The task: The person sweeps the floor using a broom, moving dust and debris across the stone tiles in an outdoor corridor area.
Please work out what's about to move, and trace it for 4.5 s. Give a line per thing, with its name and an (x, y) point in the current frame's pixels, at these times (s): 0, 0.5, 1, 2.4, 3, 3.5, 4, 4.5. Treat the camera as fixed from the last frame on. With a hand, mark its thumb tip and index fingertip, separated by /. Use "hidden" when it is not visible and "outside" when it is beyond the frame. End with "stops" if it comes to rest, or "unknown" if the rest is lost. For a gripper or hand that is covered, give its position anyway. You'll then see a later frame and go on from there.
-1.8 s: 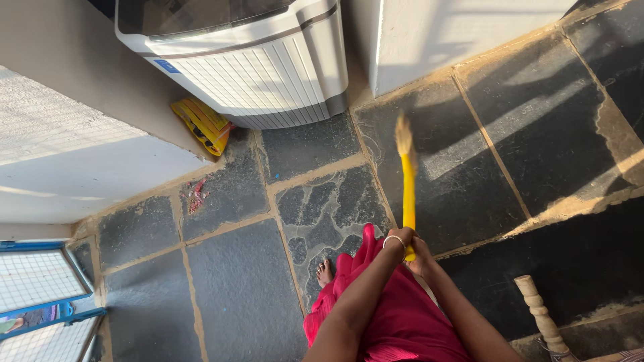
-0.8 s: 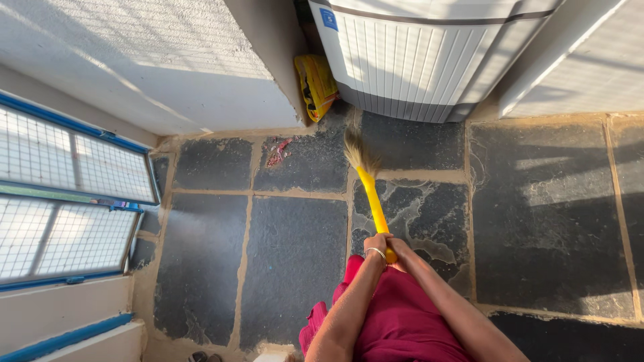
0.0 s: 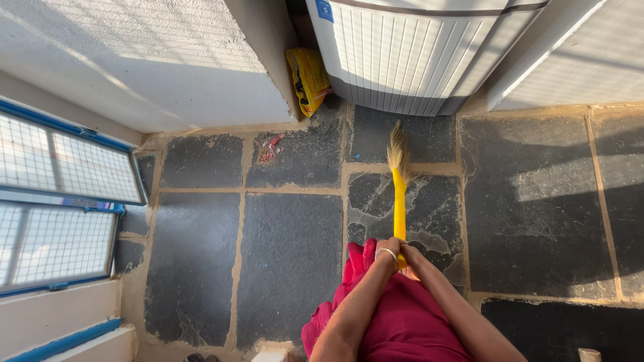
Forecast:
yellow-handled grass broom: (399, 195) (336, 203) (446, 202) (418, 197) (397, 218) (430, 203) (502, 254) (407, 210)
left hand: (404, 241)/(401, 244) (363, 235)/(360, 239) (439, 246)/(433, 247) (424, 257)/(416, 258) (411, 258)/(406, 261) (439, 259)/(429, 257) (473, 281)/(460, 276) (421, 252)/(413, 255)
right hand: (393, 241)/(384, 243) (355, 236)/(347, 242) (431, 240)/(420, 236) (409, 254)/(395, 253) (394, 260)/(387, 264) (426, 255)/(413, 252) (459, 262)/(447, 257) (410, 251)/(399, 252)

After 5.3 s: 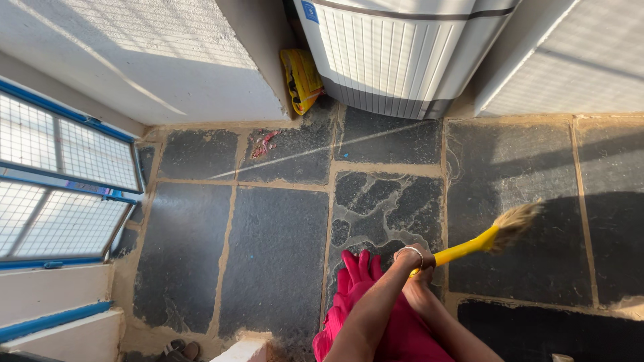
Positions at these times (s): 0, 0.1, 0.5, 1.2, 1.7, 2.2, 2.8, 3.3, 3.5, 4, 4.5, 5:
yellow-handled grass broom: (473, 245) (473, 255) (423, 221) (383, 189) (490, 236) (447, 201) (428, 180) (457, 204) (414, 189) (294, 164) (314, 154) (346, 182)
left hand: (431, 267)/(423, 264) (431, 274)/(422, 270) (403, 258)/(394, 258) (397, 234)/(390, 238) (459, 247)/(451, 249) (430, 234)/(425, 241) (435, 218)/(426, 223) (427, 221)/(422, 227) (388, 212)/(385, 219) (293, 197)/(293, 203) (311, 196)/(310, 197) (325, 217)/(325, 222)
right hand: (404, 264)/(409, 265) (403, 270)/(408, 271) (386, 247)/(375, 246) (390, 231)/(377, 231) (453, 242)/(439, 235) (423, 231)/(414, 235) (426, 215)/(414, 216) (422, 215)/(409, 213) (384, 207)/(373, 210) (288, 197)/(282, 203) (313, 197)/(306, 199) (324, 215)/(314, 218)

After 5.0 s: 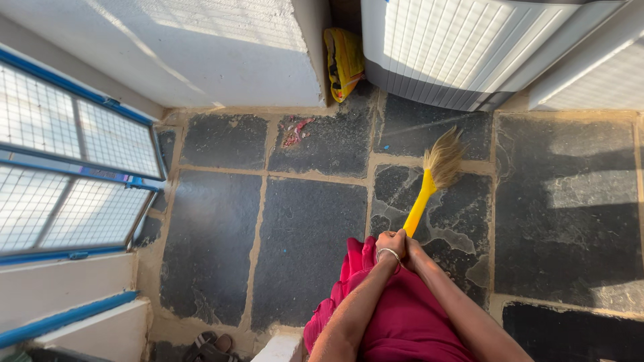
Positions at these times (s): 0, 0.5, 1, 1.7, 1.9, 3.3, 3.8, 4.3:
yellow-handled grass broom: (425, 194) (347, 185) (476, 209) (427, 242) (403, 228) (301, 209) (289, 218) (313, 190)
left hand: (402, 232)/(396, 235) (360, 230)/(355, 234) (450, 263)/(440, 260) (412, 288)/(403, 290) (409, 282)/(397, 280) (297, 253)/(293, 250) (285, 257)/(284, 255) (302, 241)/(300, 236)
right hand: (397, 229)/(385, 231) (352, 228)/(346, 234) (442, 254)/(429, 254) (398, 283)/(390, 290) (398, 272)/(387, 278) (296, 247)/(286, 252) (284, 250)/(275, 256) (300, 234)/(293, 236)

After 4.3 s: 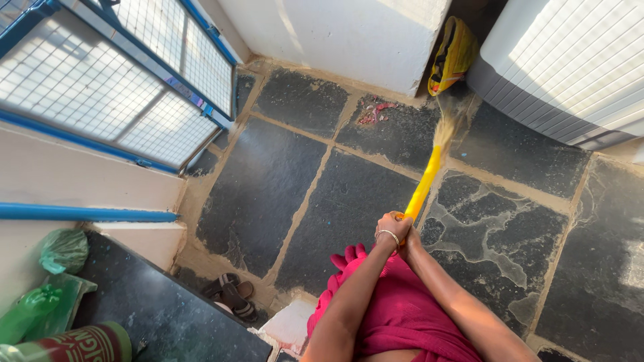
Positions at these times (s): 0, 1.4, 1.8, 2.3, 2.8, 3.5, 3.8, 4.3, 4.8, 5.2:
yellow-handled grass broom: (431, 172) (381, 214) (321, 168) (229, 197) (249, 209) (211, 180) (213, 204) (239, 143) (184, 154) (172, 180)
left hand: (408, 220)/(401, 215) (340, 231)/(339, 231) (292, 220)/(293, 219) (251, 243)/(250, 245) (280, 232)/(282, 238) (253, 210)/(257, 213) (253, 204)/(258, 209) (260, 172)/(262, 178) (214, 185)/(221, 186) (199, 180)/(208, 183)
right hand: (400, 213)/(390, 213) (342, 227)/(332, 225) (300, 220)/(294, 222) (253, 251)/(253, 253) (275, 236)/(270, 242) (251, 218)/(250, 224) (248, 213)/(246, 220) (252, 170)/(249, 179) (206, 191)/(203, 196) (191, 190)/(191, 195)

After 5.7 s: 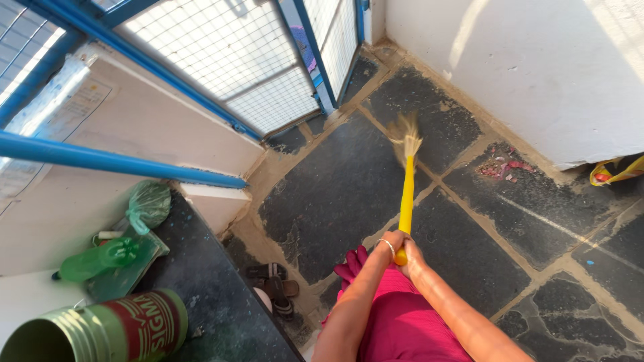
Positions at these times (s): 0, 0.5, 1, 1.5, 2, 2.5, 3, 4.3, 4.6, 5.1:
yellow-handled grass broom: (409, 189) (365, 162) (410, 140) (387, 86) (391, 86) (382, 56) (418, 127) (453, 249) (456, 303) outside
left hand: (408, 235)/(407, 238) (382, 202)/(385, 206) (418, 183)/(415, 190) (400, 121)/(400, 130) (392, 120)/(389, 127) (386, 85)/(383, 94) (402, 164)/(397, 168) (409, 293)/(407, 292) (413, 354)/(408, 344) (399, 361)/(395, 360)
right hand: (400, 235)/(390, 234) (372, 204)/(364, 207) (408, 177)/(396, 180) (393, 121)/(385, 127) (387, 116)/(378, 120) (378, 88)/(370, 92) (397, 158)/(392, 154) (397, 288)/(392, 278) (400, 346)/(395, 332) (393, 348)/(391, 335)

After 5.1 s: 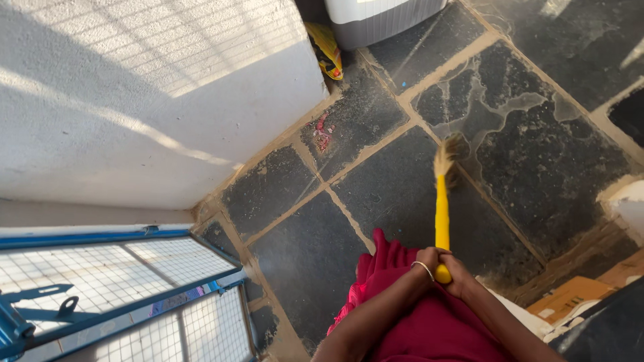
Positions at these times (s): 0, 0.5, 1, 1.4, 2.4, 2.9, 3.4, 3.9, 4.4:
yellow-handled grass broom: (442, 208) (370, 181) (487, 252) (475, 276) (541, 249) (523, 189) (476, 151) (628, 191) (578, 140)
left hand: (446, 250)/(448, 253) (393, 223)/(391, 228) (462, 298)/(457, 300) (447, 300)/(443, 303) (508, 278)/(499, 279) (496, 217)/(493, 222) (508, 179)/(500, 187) (595, 214)/(586, 219) (547, 167)/(541, 174)
right hand: (435, 255)/(425, 255) (384, 229)/(377, 229) (450, 293)/(442, 287) (432, 294)/(423, 288) (503, 268)/(493, 264) (482, 216)/(471, 215) (493, 182)/(482, 183) (592, 207)/(579, 204) (534, 164)/(523, 165)

